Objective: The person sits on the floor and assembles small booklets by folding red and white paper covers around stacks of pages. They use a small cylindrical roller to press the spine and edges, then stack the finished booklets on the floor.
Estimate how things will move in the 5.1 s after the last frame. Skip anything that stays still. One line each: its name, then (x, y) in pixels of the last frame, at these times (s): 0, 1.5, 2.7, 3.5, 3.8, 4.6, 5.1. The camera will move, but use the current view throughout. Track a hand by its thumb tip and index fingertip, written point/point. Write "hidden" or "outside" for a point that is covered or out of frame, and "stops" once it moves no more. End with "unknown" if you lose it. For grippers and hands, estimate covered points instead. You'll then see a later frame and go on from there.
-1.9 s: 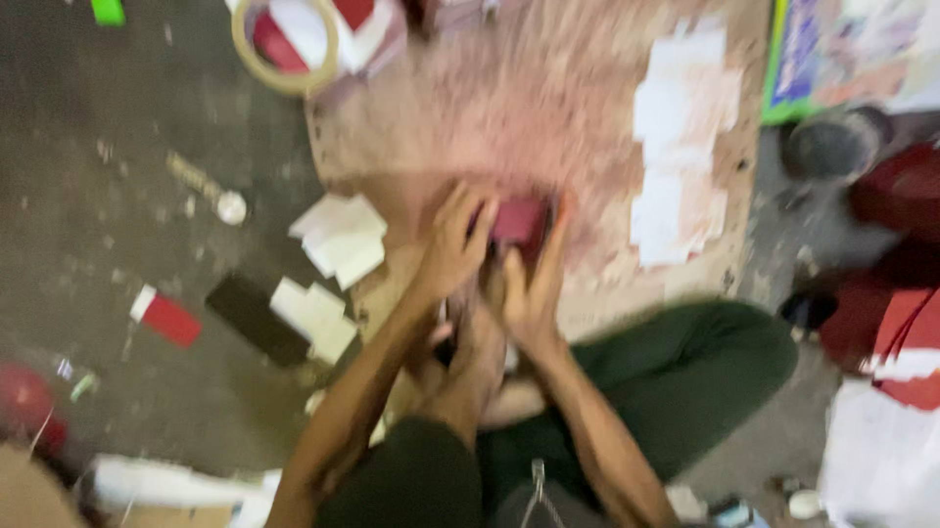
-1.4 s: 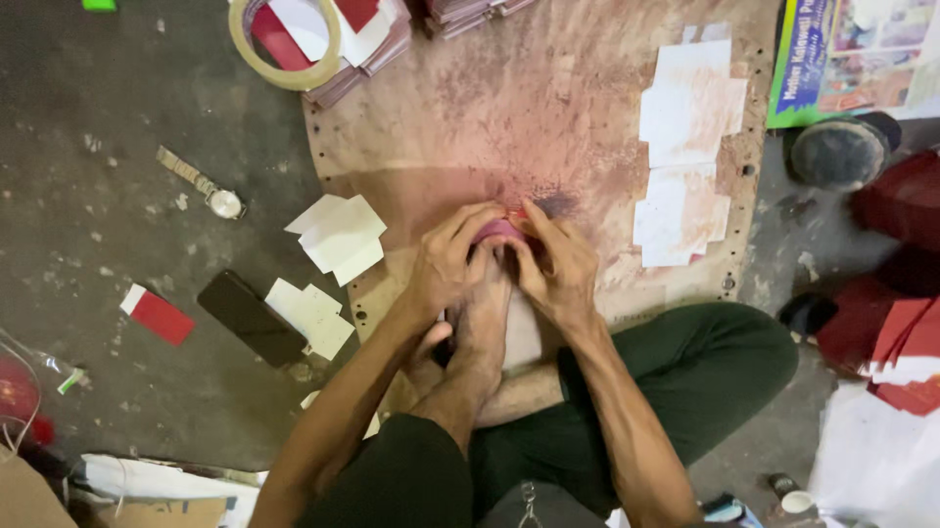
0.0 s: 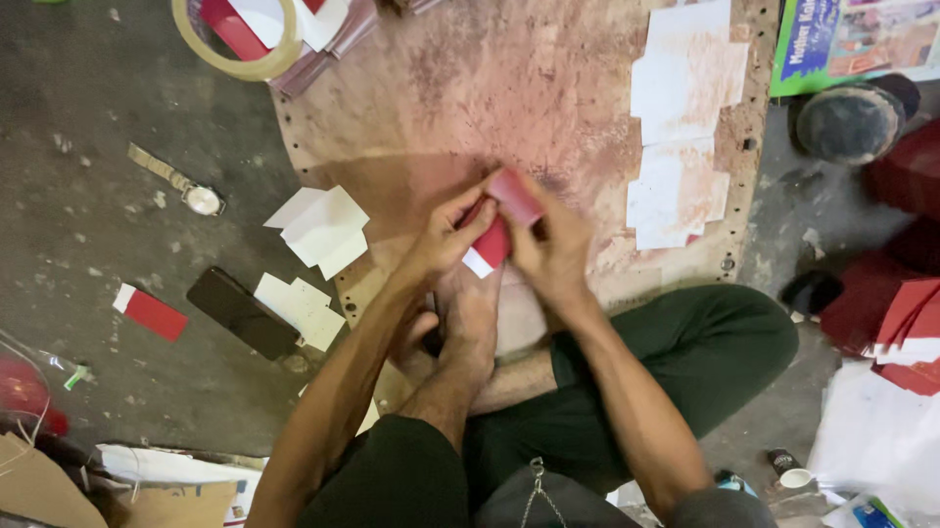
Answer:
stack of narrow red and white paper covers: (499, 223) (517, 138) (585, 105) (587, 103) (576, 104) (577, 108) (566, 114)
left hand: (493, 219)/(504, 195) (463, 187)/(477, 132) (549, 111)/(527, 83) (559, 153)/(576, 116) (545, 142)/(559, 109) (541, 156)/(603, 109) (538, 156)/(597, 109)
right hand: (515, 214)/(528, 181) (553, 146)/(583, 74) (540, 152)/(618, 80) (578, 140)/(656, 86) (605, 138)/(668, 103) (643, 119)/(660, 108) (632, 127)/(689, 105)

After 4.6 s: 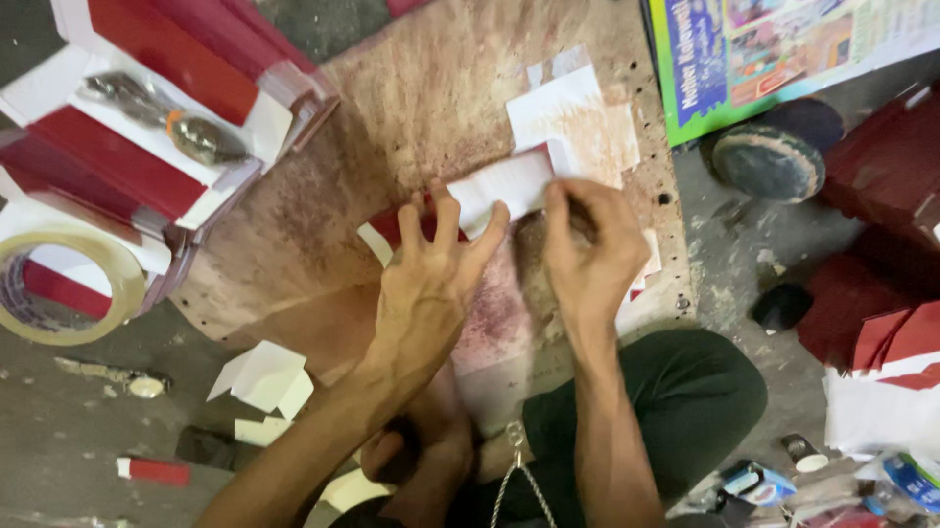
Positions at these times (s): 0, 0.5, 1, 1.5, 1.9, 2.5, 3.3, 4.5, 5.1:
stack of narrow red and white paper covers: (473, 199) (468, 198) (491, 191) (485, 189) (504, 202) (504, 198) (511, 201) (501, 195) (475, 200)
dark round pressing tool: (771, 157) (771, 157) (771, 157) (771, 157) (771, 157) outside (790, 114) (610, 127) (487, 218)
left hand: (449, 262)/(500, 199) (446, 260)/(495, 196) (462, 245)/(469, 203) (464, 239)/(474, 197) (478, 244)/(473, 197) (470, 248)/(470, 213) (458, 267)/(472, 208) (468, 249)/(432, 188) (463, 241)/(420, 180)
right hand: (553, 189)/(571, 170) (551, 181)/(614, 140) (512, 205)/(560, 163) (497, 209)/(558, 160) (671, 170)/(758, 122) (911, 88)/outside (731, 118)/(799, 49) (597, 191)/(609, 144) (473, 230)/(503, 167)

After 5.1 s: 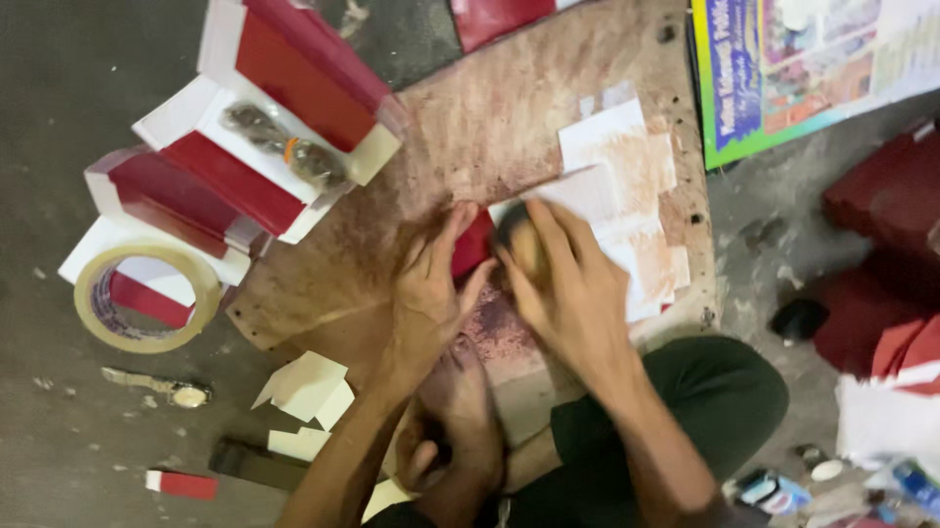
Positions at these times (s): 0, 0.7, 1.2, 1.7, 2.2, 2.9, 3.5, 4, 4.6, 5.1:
stack of narrow red and white paper covers: (507, 220) (524, 213) (519, 235) (506, 229) (503, 219) (536, 274) (519, 298) (516, 291) (539, 271) (521, 222)
small bundle of red and white paper covers: hidden hidden hidden hidden hidden hidden hidden hidden (564, 267) (715, 196)
dark round pressing tool: (524, 235) (631, 167) (615, 202) (582, 173) (579, 157) (762, 224) (798, 234) stops
left hand: (493, 258)/(457, 201) (495, 255)/(455, 201) (493, 265)/(456, 214) (501, 264)/(461, 211) (510, 257)/(472, 199) (485, 285)/(474, 257) (471, 272)/(468, 254) (475, 263)/(469, 231) (529, 293)/(497, 225) (479, 232)/(482, 207)
right hand: (508, 247)/(539, 189) (627, 212)/(640, 149) (598, 228)/(617, 186) (572, 189)/(625, 124) (591, 188)/(644, 139) (793, 247)/(808, 230) (613, 257)/(588, 200) (564, 310)/(597, 233) (601, 278)/(671, 201) (738, 221)/(827, 178)

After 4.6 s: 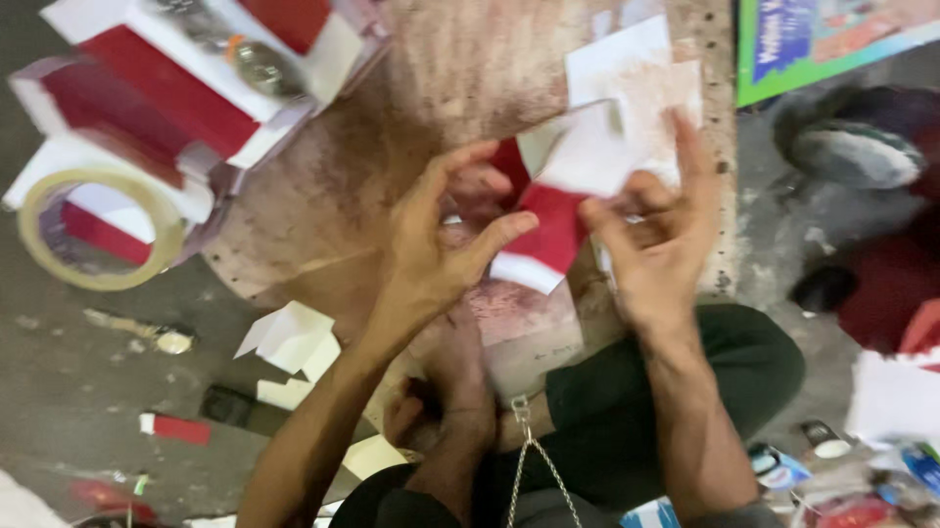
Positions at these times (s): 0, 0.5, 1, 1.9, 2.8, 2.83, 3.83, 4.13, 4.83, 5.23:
stack of narrow red and white paper covers: (532, 164) (506, 158) (440, 320) (7, 364) (24, 319) stops
small bundle of red and white paper covers: (558, 213) (727, 152) (618, 198) (61, 232) stops
thin red and white paper cover: hidden hidden (548, 140) (548, 140) (547, 141) (552, 148) (28, 118) (14, 157) hidden hidden
stack of wide red and white paper covers: hidden hidden hidden hidden hidden hidden outside outside (605, 72) (491, 276)
left hand: (519, 230)/(490, 154) (470, 167)/(475, 138) (459, 314)/(430, 257) outside (341, 278)/(296, 242) (361, 284)/(321, 246) outside outside (336, 258)/(238, 217) (437, 343)/(435, 325)
right hand: (597, 224)/(679, 141) (747, 168)/(846, 125) (621, 252)/(745, 199) (436, 254)/(414, 214) (536, 181)/(504, 130) (538, 181)/(503, 129) (449, 268)/(453, 229) (312, 122)/(299, 35) (524, 210)/(569, 88) (484, 323)/(522, 281)

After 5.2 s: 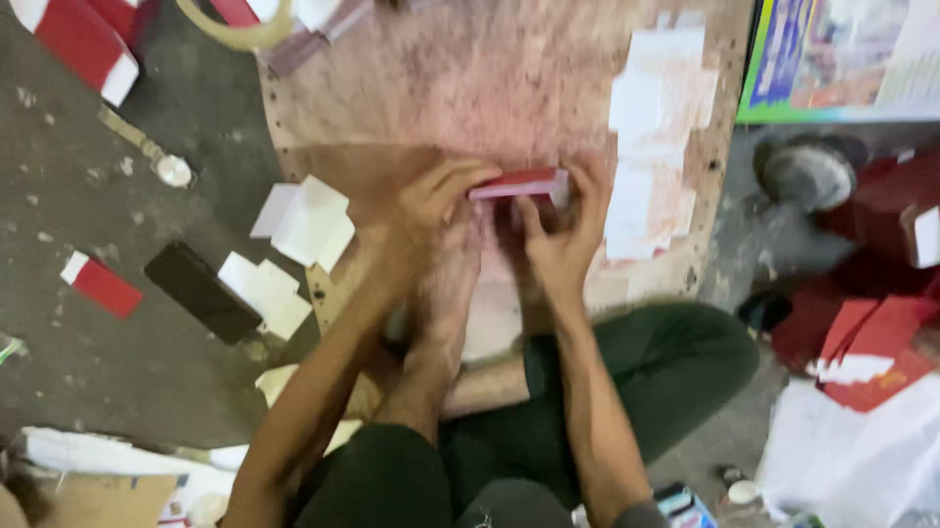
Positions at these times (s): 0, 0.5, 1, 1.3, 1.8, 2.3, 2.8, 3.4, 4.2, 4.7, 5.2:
stack of wide red and white paper covers: (519, 185) (497, 200) (521, 177) (538, 199) (527, 213) (492, 201) (522, 214) (575, 209) (580, 183) (579, 201) (579, 193)
left hand: (472, 205)/(484, 176) (480, 208)/(481, 163) (506, 176)/(481, 137) (513, 196)/(515, 179) (506, 213)/(508, 204) (499, 208)/(488, 192) (512, 225)/(499, 216) (567, 221)/(564, 201) (540, 234)/(557, 190) (532, 245)/(558, 226) (554, 233)/(586, 198)
right hand: (518, 200)/(570, 157) (507, 204)/(552, 154) (516, 179)/(533, 164) (530, 201)/(533, 188) (535, 200)/(538, 191) (531, 197)/(546, 196) (544, 221)/(560, 217) (590, 218)/(666, 202) (581, 208)/(639, 186) (580, 195)/(630, 168) (602, 215)/(656, 182)

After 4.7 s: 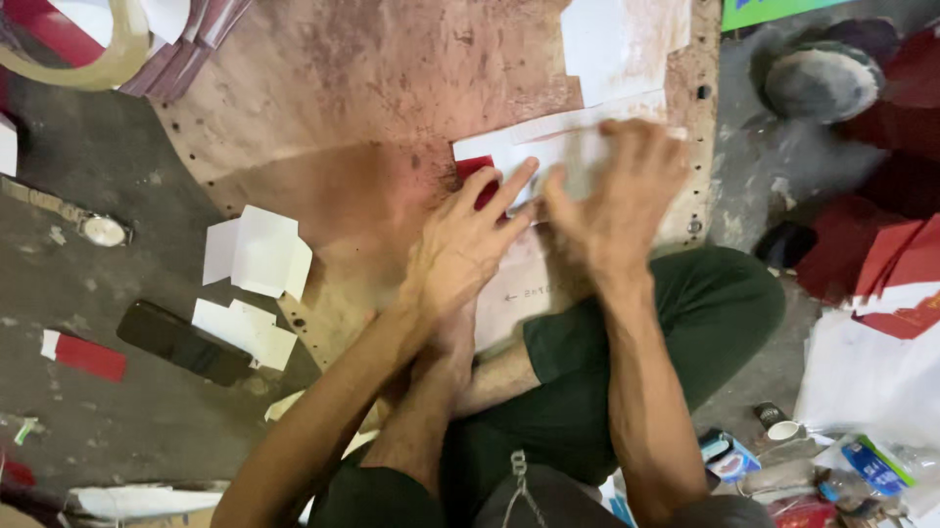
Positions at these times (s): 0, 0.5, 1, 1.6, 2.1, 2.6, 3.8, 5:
dark round pressing tool: (822, 79) (822, 79) (822, 79) (791, 71) outside outside (601, 134) outside
left hand: (503, 220)/(528, 194) (523, 205)/(550, 157) (516, 227)/(545, 169) (526, 211)/(544, 166) (518, 207)/(549, 157) (536, 193)/(539, 156) (532, 218)/(518, 131) (525, 214)/(560, 174)
right hand: (547, 151)/(599, 108) (579, 167)/(633, 118) (551, 184)/(626, 124) (760, 86)/(867, 41) unknown

